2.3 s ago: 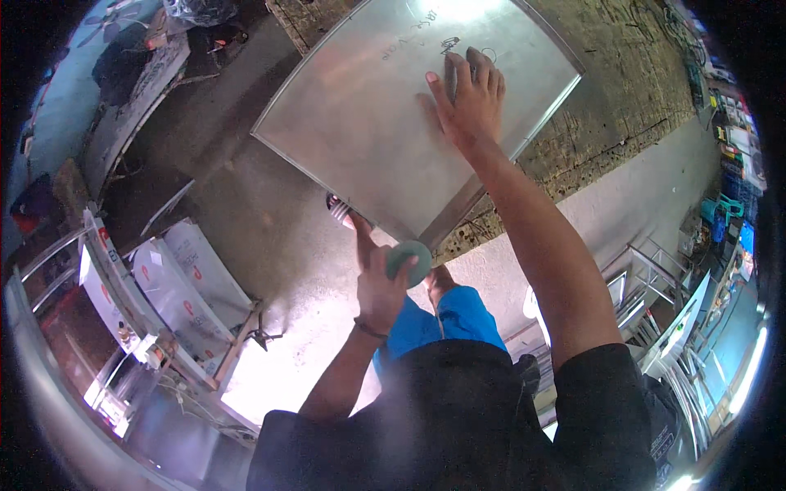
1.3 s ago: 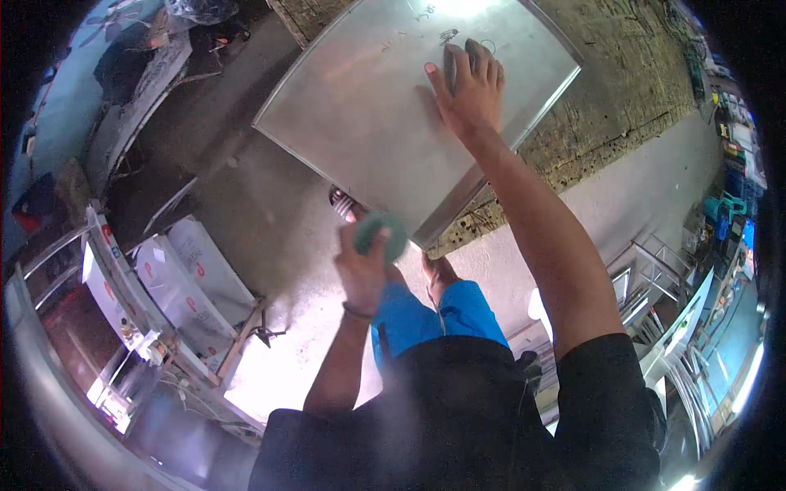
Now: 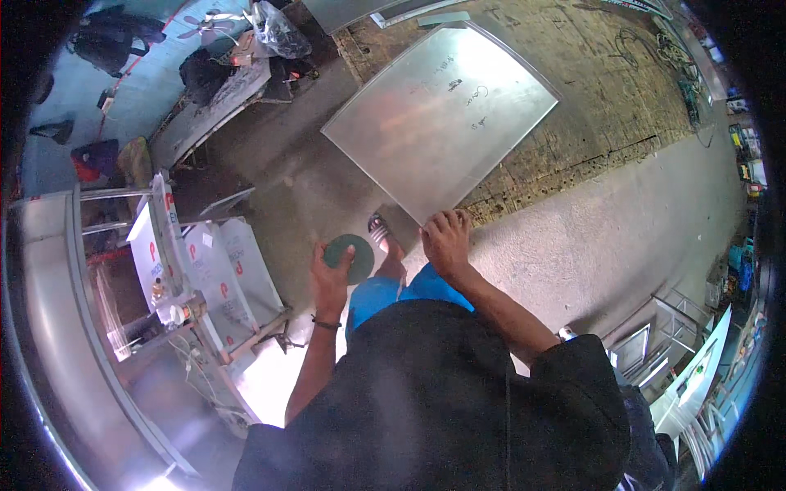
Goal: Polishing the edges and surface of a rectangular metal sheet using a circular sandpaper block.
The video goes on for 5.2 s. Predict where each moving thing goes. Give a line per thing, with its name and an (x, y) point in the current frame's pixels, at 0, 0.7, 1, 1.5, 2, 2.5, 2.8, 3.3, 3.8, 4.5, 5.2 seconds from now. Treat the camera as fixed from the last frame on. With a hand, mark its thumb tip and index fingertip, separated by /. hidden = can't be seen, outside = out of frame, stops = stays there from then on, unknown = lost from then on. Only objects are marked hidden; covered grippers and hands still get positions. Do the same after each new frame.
round sanding disc, green on one side and brown on the other: (349, 259) (355, 261) (355, 257) (353, 259) (353, 259) (387, 238) (408, 223) (418, 226) (403, 212) (415, 227) (408, 222)
left hand: (351, 248)/(330, 247) (354, 251)/(340, 250) (353, 249)/(340, 248) (351, 250)/(340, 248) (351, 252)/(337, 245) (376, 230)/(379, 227) (403, 225)/(410, 202) (405, 226)/(410, 225) (397, 221)/(398, 216) (403, 227)/(401, 223) (399, 221)/(399, 220)
right hand: (425, 231)/(428, 226) (420, 233)/(422, 227) (421, 228)/(425, 222) (420, 224)/(421, 219) (418, 223)/(417, 217) (409, 236)/(399, 222) (415, 234)/(412, 216) (460, 186)/(479, 168) (460, 180)/(482, 165) stops

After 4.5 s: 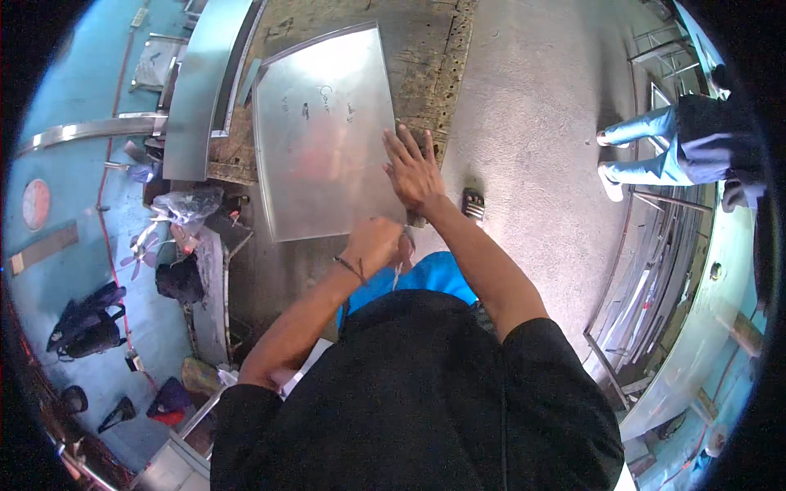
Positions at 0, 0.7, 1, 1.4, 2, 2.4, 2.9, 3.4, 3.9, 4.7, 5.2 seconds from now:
round sanding disc, green on one side and brown on the other: (400, 230) (391, 233) (391, 234) (393, 229) (374, 232) (389, 235) (391, 234) (384, 236) (367, 235) (396, 238) (375, 239)
left hand: (392, 240)/(389, 238) (384, 240)/(384, 238) (385, 243)/(383, 241) (383, 245)/(388, 239) (373, 245)/(375, 241) (381, 247)/(382, 243) (380, 249)/(380, 245) (380, 246)/(377, 247) (372, 249)/(373, 243) (385, 251)/(384, 244) (373, 251)/(372, 245)

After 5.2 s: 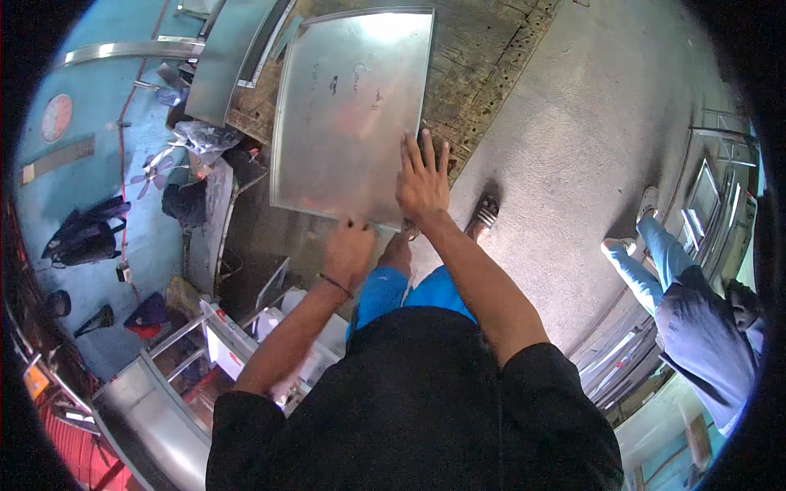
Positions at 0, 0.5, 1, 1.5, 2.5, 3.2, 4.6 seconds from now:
round sanding disc, green on one side and brown on the other: (371, 228) (366, 225) (391, 230) (371, 226) (371, 225) (364, 254) (371, 210)
left hand: (365, 241)/(367, 233) (369, 240)/(369, 233) (376, 240)/(377, 236) (365, 237)/(364, 234) (364, 238)/(371, 230) (361, 262)/(364, 251) (368, 215)/(373, 207)
right hand: (404, 169)/(406, 138) (404, 168)/(406, 138) (405, 168)/(405, 137) (404, 168)/(405, 137) (401, 168)/(402, 137) (414, 225)/(410, 216) (405, 229)/(404, 218)

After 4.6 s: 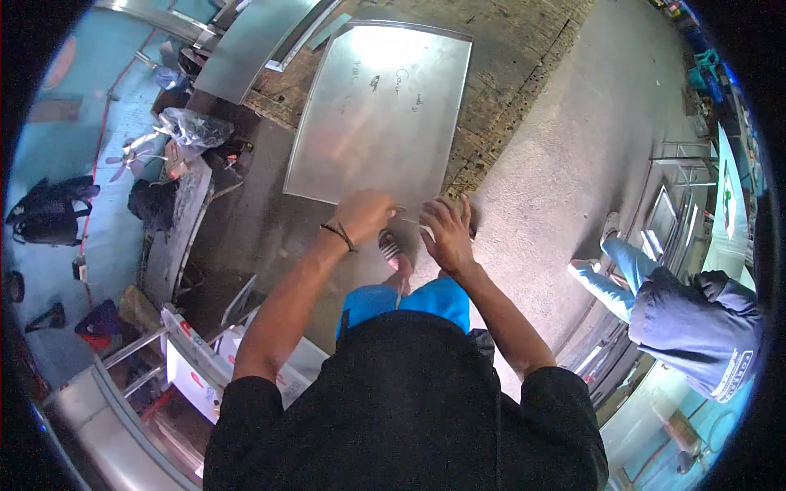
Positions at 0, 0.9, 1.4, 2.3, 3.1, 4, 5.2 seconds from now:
round sanding disc, green on one side and brown on the other: (392, 209) (367, 198) (414, 218) (413, 219) (408, 223) (390, 221) (376, 204)
left hand: (390, 213)/(393, 207) (366, 203)/(372, 196) (407, 223)/(405, 220) (405, 225)/(403, 224) (400, 232)/(394, 229) (384, 232)/(387, 221) (362, 202)/(359, 206)
right hand: (423, 230)/(424, 219) (414, 231)/(409, 205) (429, 154)/(423, 135) (411, 144)/(407, 123) (412, 143)/(407, 123) (409, 143)/(404, 123) (392, 209)/(396, 203)

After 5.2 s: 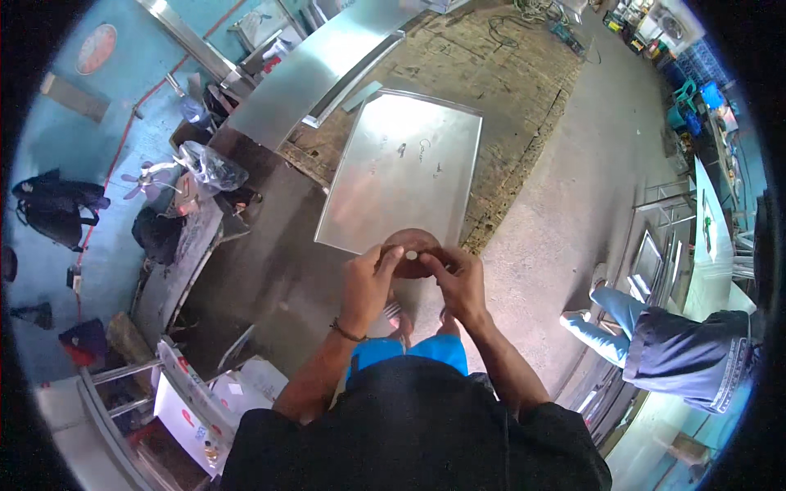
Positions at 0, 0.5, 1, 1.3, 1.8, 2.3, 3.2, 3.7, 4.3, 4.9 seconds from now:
round sanding disc, green on one side and brown on the other: (411, 254) (414, 253) (417, 246) (416, 254) (430, 272) (434, 285) (430, 287) stops
left hand: (403, 250)/(395, 255) (391, 240)/(399, 256) (408, 253)/(405, 250) (416, 254)/(415, 247) (427, 273)/(431, 269) (422, 287)/(424, 282) (423, 290)/(426, 283) (413, 289)/(414, 285) (418, 294)/(421, 283) (420, 295)/(420, 287)
right hand: (425, 258)/(426, 254) (426, 254)/(422, 255) (429, 252)/(426, 256) (449, 270)/(451, 270) (450, 256)/(448, 245) (420, 220)/(418, 201) stops

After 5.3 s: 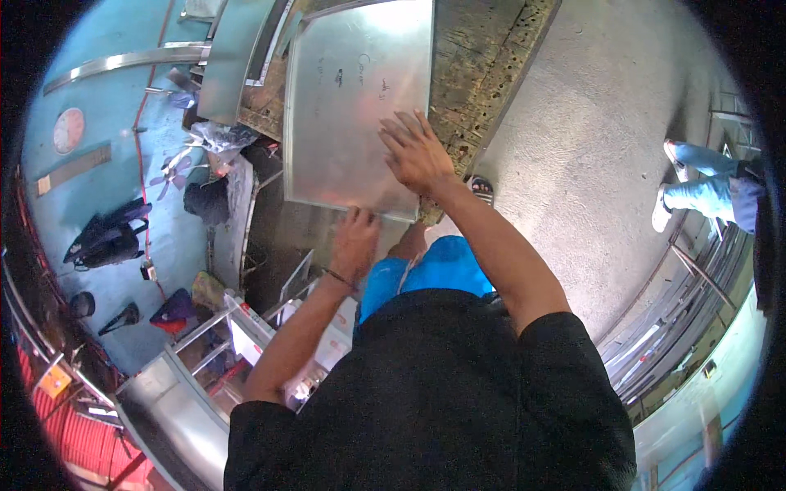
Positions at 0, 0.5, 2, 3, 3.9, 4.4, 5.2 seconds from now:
round sanding disc, green on one side and brown on the other: (373, 223) (398, 225) (295, 205) (352, 217) stops
left hand: (379, 235)/(378, 226) (386, 240)/(393, 224) (289, 219)/(296, 203) (344, 227)/(351, 214) (338, 225)/(340, 216) (347, 226)/(347, 217) (345, 226)/(344, 220)

